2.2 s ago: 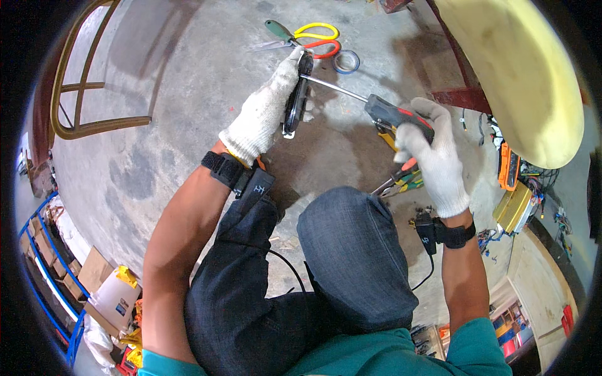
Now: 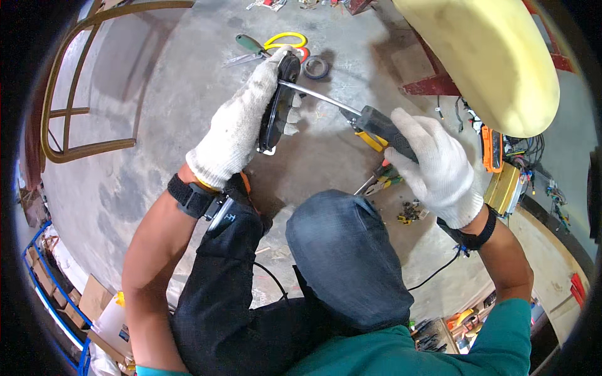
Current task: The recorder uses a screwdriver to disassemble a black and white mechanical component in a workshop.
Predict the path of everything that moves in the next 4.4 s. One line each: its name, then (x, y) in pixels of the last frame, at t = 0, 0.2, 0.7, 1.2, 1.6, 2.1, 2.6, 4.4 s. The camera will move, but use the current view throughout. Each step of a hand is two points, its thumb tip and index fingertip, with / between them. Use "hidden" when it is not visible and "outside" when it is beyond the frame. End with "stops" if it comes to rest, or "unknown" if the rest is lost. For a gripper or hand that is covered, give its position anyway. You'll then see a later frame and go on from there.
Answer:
black and white plastic instrument housing with cable: (279, 103) (281, 105) (276, 118) (279, 116) (279, 119) (318, 117) (337, 116) (257, 119)
screwdriver with black and red handle: (363, 117) (365, 132) (362, 138) (364, 139) (357, 142) (362, 96) (378, 91) (391, 155)
left hand: (271, 69)/(285, 63) (276, 74)/(288, 53) (269, 87)/(280, 74) (274, 83)/(284, 69) (272, 82)/(284, 72) (312, 115)/(317, 76) (302, 126)/(320, 78) (253, 131)/(251, 99)
right hand: (391, 158)/(396, 115) (399, 168)/(397, 124) (391, 170)/(398, 137) (403, 158)/(393, 152) (400, 151)/(383, 165) (340, 128)/(343, 128) (354, 122)/(356, 120) (351, 170)/(348, 149)

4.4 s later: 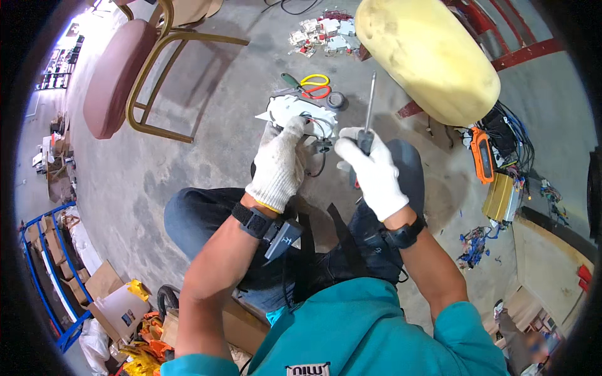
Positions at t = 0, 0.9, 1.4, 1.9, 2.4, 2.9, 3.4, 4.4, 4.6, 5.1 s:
black and white plastic instrument housing with cable: (299, 115) (335, 117) (352, 110) (352, 104) (355, 106) (354, 108) (364, 113) (380, 129) (380, 127) (364, 117)
screwdriver with black and red handle: (366, 136) (400, 147) (409, 149) (418, 149) (415, 152) (418, 151) (410, 155) (409, 165) (410, 167) (400, 167)
left hand: (297, 119)/(297, 105) (333, 105)/(337, 99) (364, 131)/(358, 96) (363, 127)/(351, 95) (369, 142)/(360, 100) (366, 139)/(358, 109) (371, 145)/(364, 112) (389, 154)/(387, 138) (384, 152)/(382, 133) (373, 138)/(371, 121)
right hand: (343, 142)/(344, 136) (376, 156)/(382, 143) (385, 161)/(386, 147) (390, 160)/(395, 145) (386, 162)/(389, 152) (391, 161)/(396, 145) (385, 171)/(386, 147) (390, 185)/(383, 157) (390, 186)/(389, 164) (377, 182)/(379, 160)

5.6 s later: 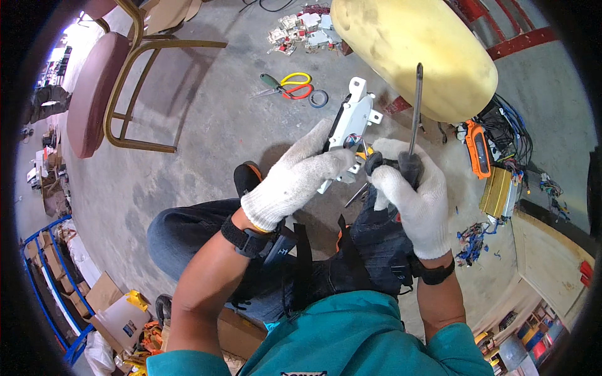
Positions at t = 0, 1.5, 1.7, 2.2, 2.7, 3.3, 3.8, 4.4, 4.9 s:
black and white plastic instrument housing with cable: (350, 127) (356, 127) (354, 126) (358, 128) (365, 138) (368, 142) (367, 139) (364, 138) (370, 133)
screwdriver with black and red handle: (410, 158) (398, 156) (397, 157) (392, 162) (384, 174) (381, 180) (375, 183) (377, 176) (386, 173)
left hand: (354, 154)/(349, 128) (358, 161)/(353, 135) (358, 159)/(347, 126) (352, 156)/(345, 124) (350, 161)/(352, 139) (357, 168)/(353, 148) (356, 164)/(352, 150) (356, 164)/(352, 154) (356, 167)/(361, 140)
right hand: (378, 172)/(376, 152) (379, 167)/(365, 155) (380, 167)/(368, 159) (378, 172)/(363, 165) (366, 188)/(367, 156) (363, 200)/(360, 166) (354, 198)/(357, 164) (358, 191)/(360, 163) (364, 190)/(369, 166)

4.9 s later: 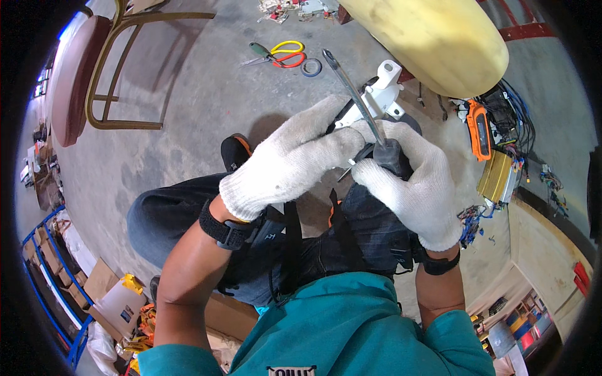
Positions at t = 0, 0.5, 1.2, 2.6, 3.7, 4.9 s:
black and white plastic instrument housing with cable: (369, 102) (359, 103) (360, 99) (367, 111) (368, 106) (371, 115)
screwdriver with black and red handle: (386, 149) (397, 143) (398, 141) (402, 137) (395, 128) (416, 129)
left hand: (351, 140)/(358, 109) (355, 135)/(354, 113) (348, 131)/(348, 107) (354, 151)/(358, 107) (356, 139)/(362, 108) (352, 144)/(353, 122)
right hand: (361, 167)/(366, 139) (362, 162)/(381, 135) (365, 156)/(379, 133) (369, 149)/(384, 137) (367, 148)/(382, 136) (379, 134)/(385, 119)

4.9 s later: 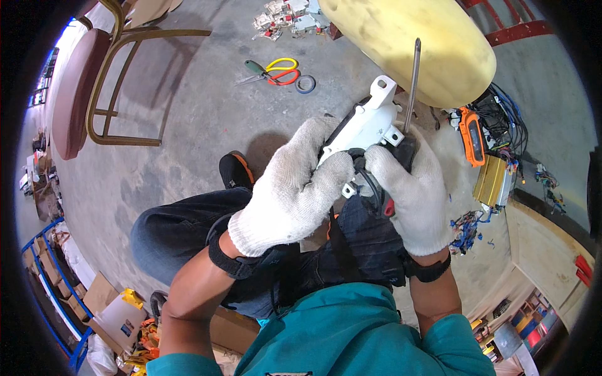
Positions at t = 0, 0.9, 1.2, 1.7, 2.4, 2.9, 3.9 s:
black and white plastic instrument housing with cable: (362, 132) (355, 129) (357, 130) (347, 129) (338, 151) (326, 147) (302, 117)
screwdriver with black and red handle: (405, 143) (394, 128) (397, 131) (385, 127) (375, 129) (363, 126) (399, 159)
left hand: (344, 160)/(346, 139) (341, 132)/(345, 136) (342, 135)/(345, 131) (343, 137)/(339, 126) (322, 128)/(337, 120) (322, 118)/(340, 118) (302, 89)/(323, 91)
right hand: (370, 150)/(376, 134) (356, 152)/(373, 127) (354, 153)/(373, 130) (346, 159)/(359, 138) (352, 155)/(340, 154) (339, 157)/(332, 145) (410, 141)/(398, 138)

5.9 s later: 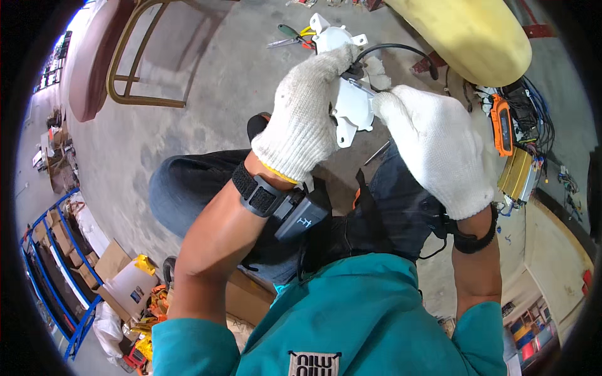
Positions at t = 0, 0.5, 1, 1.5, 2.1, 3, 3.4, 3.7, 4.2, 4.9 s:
black and white plastic instrument housing with cable: (346, 83) (349, 80) (355, 79) (355, 80) (354, 82) (362, 90) (369, 92) (370, 93) (372, 93) (382, 95)
screwdriver with black and red handle: (371, 92) (371, 87) (371, 81) (370, 78) (365, 77) (390, 88) (394, 92) (395, 93) (397, 95) (407, 96)
left hand: (342, 50)/(359, 56) (343, 49)/(359, 54) (351, 43)/(364, 46) (350, 46)/(360, 51) (356, 48)/(360, 55) (354, 47)/(377, 57) (369, 54)/(387, 66) (371, 54)/(390, 70) (384, 82)/(388, 72) (391, 80)/(397, 65)
right hand: (386, 108)/(393, 115) (396, 106)/(392, 97) (399, 106)/(395, 91) (403, 110)/(386, 85) (394, 103)/(380, 87) (406, 102)/(413, 97) (410, 103)/(419, 104) (410, 103)/(420, 109) (415, 104)/(424, 110) (422, 108)/(427, 108)

